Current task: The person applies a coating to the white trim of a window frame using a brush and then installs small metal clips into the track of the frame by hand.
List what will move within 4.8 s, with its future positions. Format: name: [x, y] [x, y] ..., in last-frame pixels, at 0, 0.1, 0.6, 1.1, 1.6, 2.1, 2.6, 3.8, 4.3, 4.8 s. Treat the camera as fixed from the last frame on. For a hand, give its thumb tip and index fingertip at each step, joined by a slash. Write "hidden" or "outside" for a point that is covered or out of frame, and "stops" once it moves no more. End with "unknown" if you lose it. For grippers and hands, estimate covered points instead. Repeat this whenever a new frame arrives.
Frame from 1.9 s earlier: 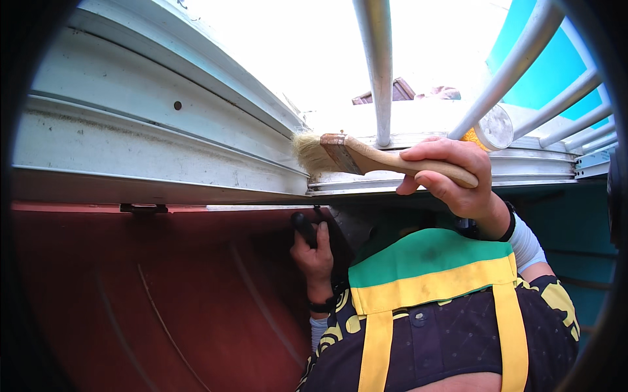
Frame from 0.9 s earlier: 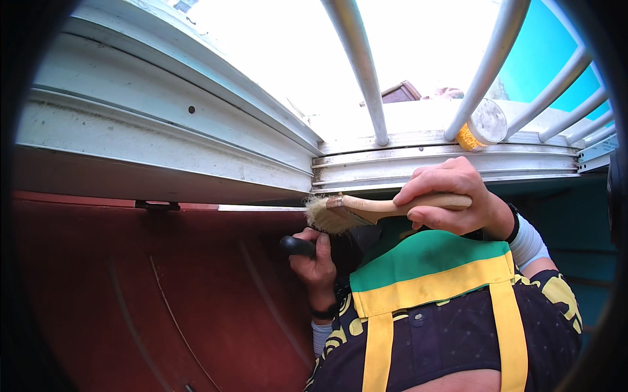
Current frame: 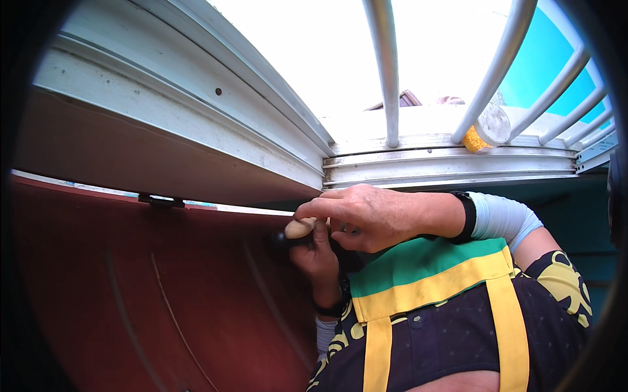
wooden-handled paintbrush: [308, 225] [304, 226] [300, 235] [308, 238] [299, 255] [317, 258] [312, 247] [307, 249] [300, 247] [308, 243]
black-handled screwdriver: [286, 240] [285, 243] [278, 259] [283, 266] [275, 277] [310, 270] [304, 263] [286, 257] [280, 256] [288, 258]
small metal keys on a ring: hidden hidden hidden hidden [323, 248] [336, 229] [325, 230] [324, 233] [321, 231] [328, 222]
left hand: [319, 226]/[310, 213] [299, 235]/[295, 219] [290, 246]/[294, 227] [288, 254]/[300, 232] [283, 264]/[287, 248] [328, 249]/[317, 251] [327, 238]/[315, 235] [323, 238]/[316, 231] [314, 234]/[305, 230] [321, 228]/[307, 223]
right hand: [335, 232]/[313, 216] [332, 226]/[315, 214] [323, 248]/[317, 240] [330, 266]/[326, 259] [328, 242]/[328, 241] [333, 209]/[329, 212] [327, 224]/[325, 227] [334, 232]/[333, 226] [335, 233]/[331, 229] [334, 235]/[329, 218]

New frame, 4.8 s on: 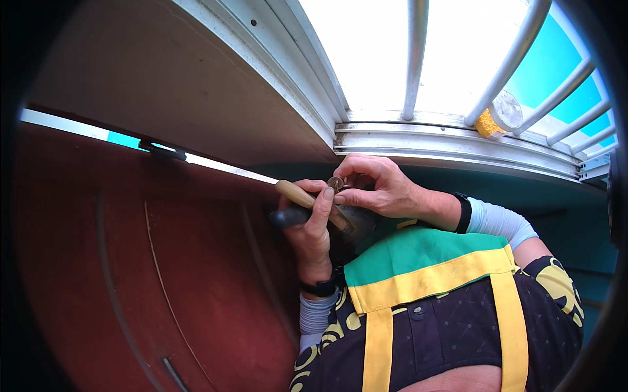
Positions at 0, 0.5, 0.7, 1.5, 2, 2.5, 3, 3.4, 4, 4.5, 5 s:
wooden-handled paintbrush: [312, 204] [325, 199] [321, 196] [328, 188] [333, 189] [336, 191] [339, 197] [334, 189] [317, 190] [311, 201] [317, 198]
black-handled screwdriver: [289, 218] [307, 206] [302, 204] [302, 191] [309, 190] [307, 189] [313, 199] [309, 195] [294, 194] [287, 205] [292, 200]
small metal keys on a ring: [336, 184] [345, 181] [343, 180] [351, 175] [353, 174] [361, 184] [365, 188] [357, 177] [358, 141] [341, 149] [339, 149]
left hand: [328, 189]/[313, 182] [342, 189]/[335, 179] [337, 184]/[331, 180] [343, 178]/[338, 171] [350, 178]/[344, 170] [357, 187]/[345, 166] [359, 192]/[350, 177] [352, 178]/[337, 169] [332, 174]/[317, 170] [324, 187]/[308, 179] [329, 187]/[313, 175]
right hand: [340, 199]/[337, 181] [350, 189]/[336, 173] [351, 195]/[337, 175] [362, 186]/[360, 174] [365, 176]/[365, 171] [361, 181]/[357, 174] [366, 196]/[368, 178] [361, 192]/[363, 177] [371, 144]/[377, 147] [359, 144]/[364, 146] [345, 144]/[351, 148]

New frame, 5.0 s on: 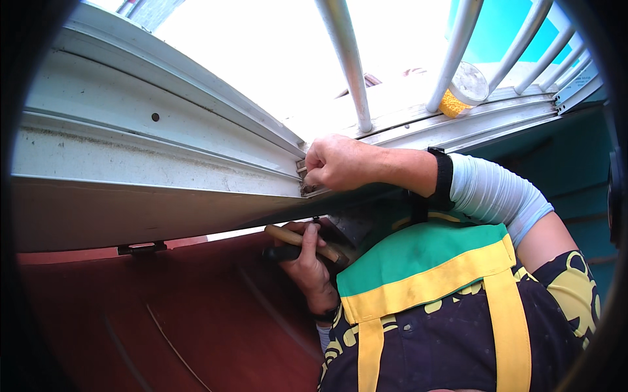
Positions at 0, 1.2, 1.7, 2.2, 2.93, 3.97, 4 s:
wooden-handled paintbrush: [304, 242] [313, 259] [346, 295] [340, 297] [354, 294] [350, 288] [350, 288]
black-handled screwdriver: [282, 253] [288, 273] [330, 310] [325, 309] [341, 308] [339, 302] [339, 301]
small metal keys on a ring: [308, 187] hidden [315, 185] [303, 171] [301, 184] [303, 171] [302, 171]
left hand: [312, 227]/[293, 220] [310, 243]/[296, 244] [339, 280]/[329, 284] [336, 282]/[328, 286] [352, 278]/[344, 282] [350, 272]/[343, 277] [350, 272]/[342, 277]
right hand: [312, 181]/[320, 181] [330, 226]/[338, 218] [325, 176]/[333, 177] [309, 173]/[319, 178] [302, 172]/[311, 180] [307, 159]/[319, 163] [306, 159]/[318, 163]

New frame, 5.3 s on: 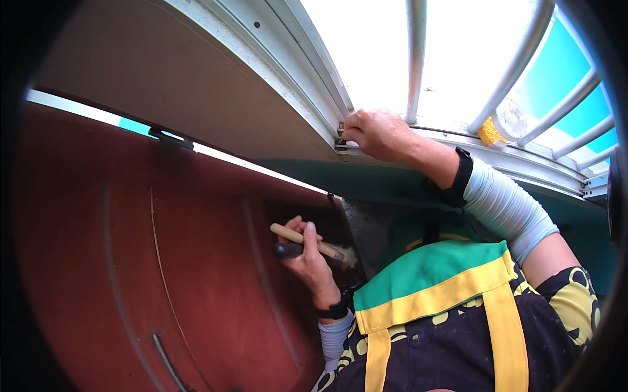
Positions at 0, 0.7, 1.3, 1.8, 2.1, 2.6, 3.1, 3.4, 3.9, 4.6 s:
wooden-handled paintbrush: [310, 243] [294, 173] [311, 225] [322, 257] [330, 256] [333, 257] [333, 246] [342, 229] [339, 233] [316, 242]
black-handled screwdriver: [289, 250] [271, 179] [291, 228] [304, 255] [314, 256] [316, 259] [314, 251] [325, 236] [321, 254] [292, 259]
small metal keys on a ring: [341, 140] [340, 145] [343, 133] [341, 148] [336, 151] [337, 174] [345, 179] [342, 201] [354, 203] [344, 221]
left hand: [312, 223]/[299, 216] [293, 159]/[262, 146] [310, 206]/[307, 210] [320, 238]/[319, 246] [331, 239]/[329, 247] [333, 241]/[330, 248] [339, 230]/[330, 228] [355, 214]/[345, 209] [354, 214]/[344, 206] [324, 221]/[312, 223]
right hand: [349, 130]/[354, 137] [351, 142]/[355, 140] [357, 132]/[356, 139] [357, 152]/[356, 150] [342, 144]/[347, 147] [347, 174]/[353, 170] [357, 169]/[364, 168] [352, 205]/[355, 202] [349, 184]/[345, 188] [342, 210]/[346, 210]

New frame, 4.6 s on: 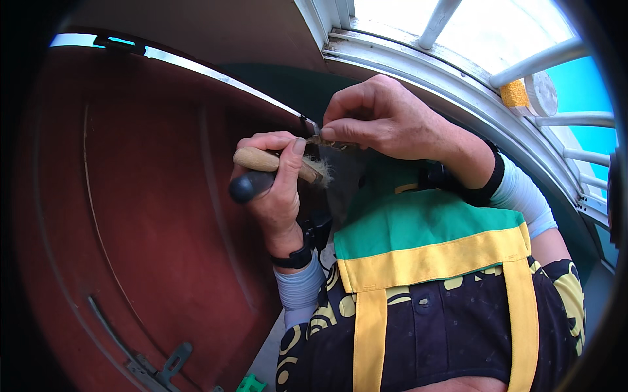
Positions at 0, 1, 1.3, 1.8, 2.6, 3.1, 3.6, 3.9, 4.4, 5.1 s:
wooden-handled paintbrush: [285, 165] [292, 184] [298, 182] [298, 184] [301, 184] [303, 185] [306, 185] [311, 184] stops
black-handled screwdriver: [251, 185] [268, 189] [273, 186] [275, 187] [279, 188] [282, 188] [284, 189] [289, 187] stops
small metal keys on a ring: [326, 142] [348, 62] [345, 59] [336, 43] [346, 60] [341, 50] [334, 51] [331, 56] [335, 71] [342, 94]
left hand: [298, 139]/[282, 140] [299, 162]/[290, 165] [306, 164]/[294, 163] [307, 164]/[297, 163] unknown
right hand: [325, 128]/[330, 129] [357, 43]/[360, 55] [354, 48]/[353, 58] [353, 46]/[356, 54] [360, 43]/[362, 53] [358, 44]/[362, 52] [353, 56]/[355, 55] [348, 50]/[350, 59] [364, 49]/[368, 58] [355, 61]/[359, 62]

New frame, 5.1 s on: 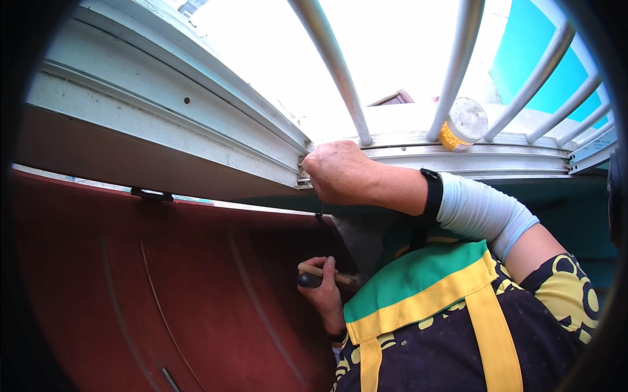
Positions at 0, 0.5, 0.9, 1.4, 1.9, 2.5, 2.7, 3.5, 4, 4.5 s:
wooden-handled paintbrush: [327, 274] [327, 275] [321, 270] [331, 261] [329, 256] [331, 262] [331, 263] [330, 265] [334, 262] [345, 241]
black-handled screwdriver: [309, 280] [308, 279] [298, 281] [305, 270] [304, 261] [308, 265] [308, 268] [313, 272] [314, 268] [323, 242]
small metal keys on a ring: [321, 207] [312, 225] [304, 241] [327, 236] [332, 237] [333, 241] [330, 243] [328, 248] [337, 242] [425, 180]
clear plastic jar with yellow label: [463, 124] [463, 124] [463, 124] [463, 124] [464, 122] [363, 174] [351, 152] [317, 98] [332, 97] [332, 97]
left hand: [331, 258]/[324, 260] [329, 259]/[321, 259] [323, 255]/[310, 251] [334, 243]/[323, 243] [332, 238]/[324, 240] [336, 244]/[327, 244] [333, 245]/[325, 246] [332, 248]/[325, 250] [339, 247]/[332, 249] [356, 225]/[344, 216]
right hand: [321, 178]/[325, 177] [319, 195]/[319, 191] [318, 235]/[326, 228] [367, 208]/[373, 201] [452, 137]/[463, 93] [363, 193]/[341, 148] [324, 131]/[302, 102] [326, 93]/[320, 82] [343, 229]/[322, 197] [435, 180]/[434, 178]

